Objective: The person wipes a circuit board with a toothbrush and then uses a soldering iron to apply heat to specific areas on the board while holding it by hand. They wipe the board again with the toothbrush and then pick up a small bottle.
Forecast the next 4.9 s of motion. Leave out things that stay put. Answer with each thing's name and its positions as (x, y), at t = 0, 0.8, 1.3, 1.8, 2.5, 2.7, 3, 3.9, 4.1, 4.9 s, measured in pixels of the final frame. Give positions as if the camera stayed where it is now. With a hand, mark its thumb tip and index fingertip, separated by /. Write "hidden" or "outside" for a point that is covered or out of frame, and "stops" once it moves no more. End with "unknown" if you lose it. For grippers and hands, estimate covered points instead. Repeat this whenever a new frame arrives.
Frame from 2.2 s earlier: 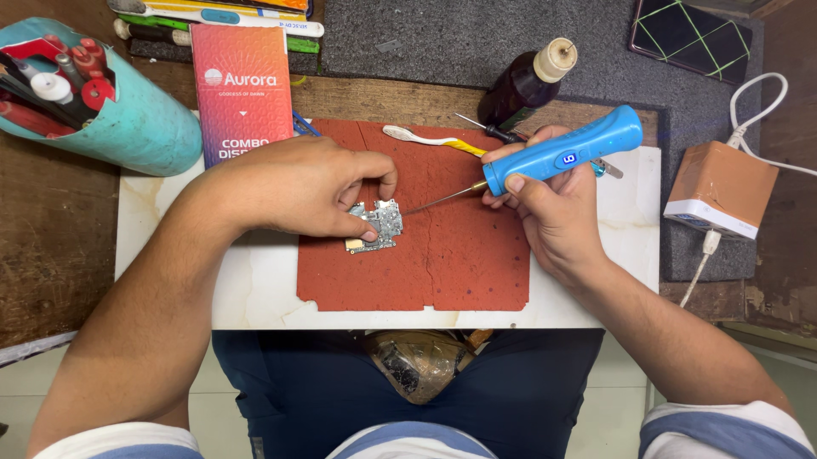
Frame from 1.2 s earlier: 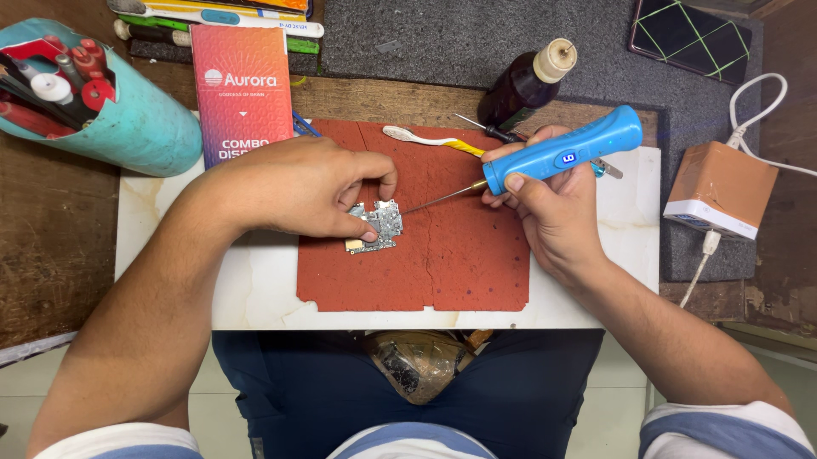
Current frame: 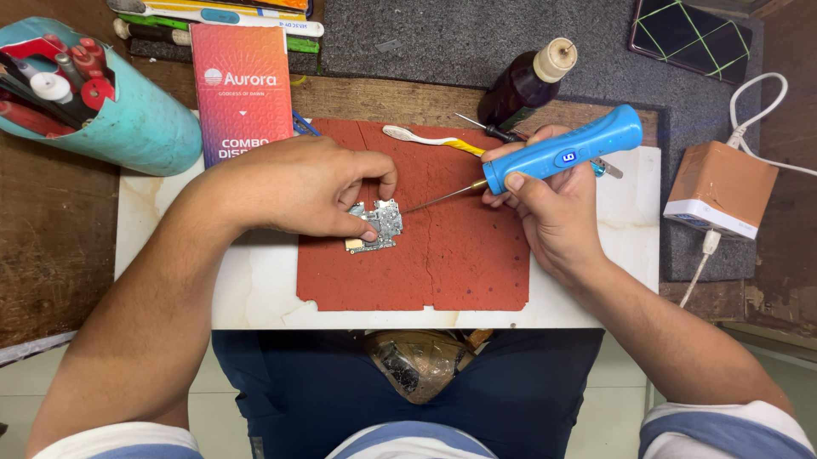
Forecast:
small circuit board: (374, 226) (374, 226) (374, 225) (374, 226) (374, 226) (374, 226) (374, 227) (358, 217) (382, 214) (375, 227)
left hand: (373, 237)/(381, 195) (373, 236)/(382, 195) (373, 238)/(382, 196) (374, 238)/(382, 196) (373, 237)/(383, 196) (373, 237)/(383, 197) (375, 228)/(379, 197) (382, 228)/(365, 187) (392, 200)/(391, 182) (370, 257)/(370, 198)
right hand: (508, 176)/(532, 141) (508, 176)/(532, 141) (508, 176)/(531, 141) (508, 176)/(533, 141) (509, 177)/(533, 142) (508, 177)/(532, 142) (521, 174)/(537, 141) (538, 173)/(545, 138) (532, 173)/(538, 136) (517, 177)/(528, 141)

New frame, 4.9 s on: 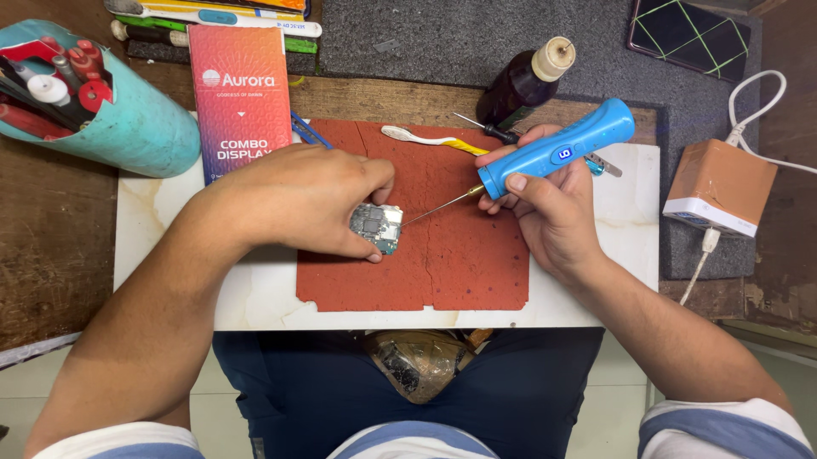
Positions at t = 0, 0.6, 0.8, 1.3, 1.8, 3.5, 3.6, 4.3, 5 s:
left hand: (368, 256)/(369, 198) (372, 225)/(359, 203) (367, 215)/(360, 206) stops
right hand: (516, 177)/(527, 141) (506, 180)/(525, 141) (503, 181)/(524, 142) (501, 182)/(523, 143) stops

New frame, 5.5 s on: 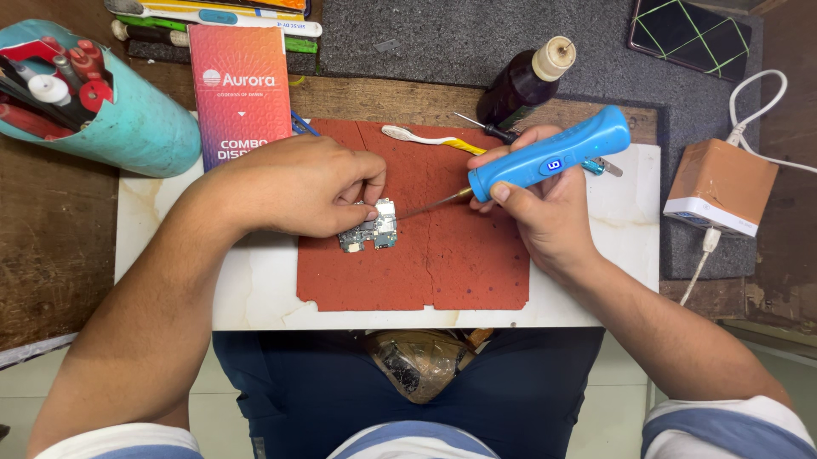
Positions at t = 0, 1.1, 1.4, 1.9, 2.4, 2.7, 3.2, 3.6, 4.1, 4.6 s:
blue cordless soldering iron: (548, 156) (548, 157) (546, 157) (542, 159) (542, 159) (550, 156) (551, 157) (575, 211) (488, 226) (357, 79)
left hand: (364, 217)/(359, 204) (364, 218)/(358, 203) (364, 218)/(358, 204) (364, 217)/(358, 203) (364, 217)/(358, 204) (364, 218)/(358, 203) (363, 218)/(358, 203) (379, 172)/(365, 158) (436, 220)/(457, 169) (349, 108)/(339, 60)
right hand: (494, 186)/(521, 145) (493, 190)/(520, 146) (493, 191)/(519, 147) (490, 195)/(515, 150) (490, 195)/(515, 150) (496, 192)/(521, 147) (501, 192)/(525, 148) (519, 223)/(552, 175) (454, 237)/(468, 198) (484, 170)/(484, 139)

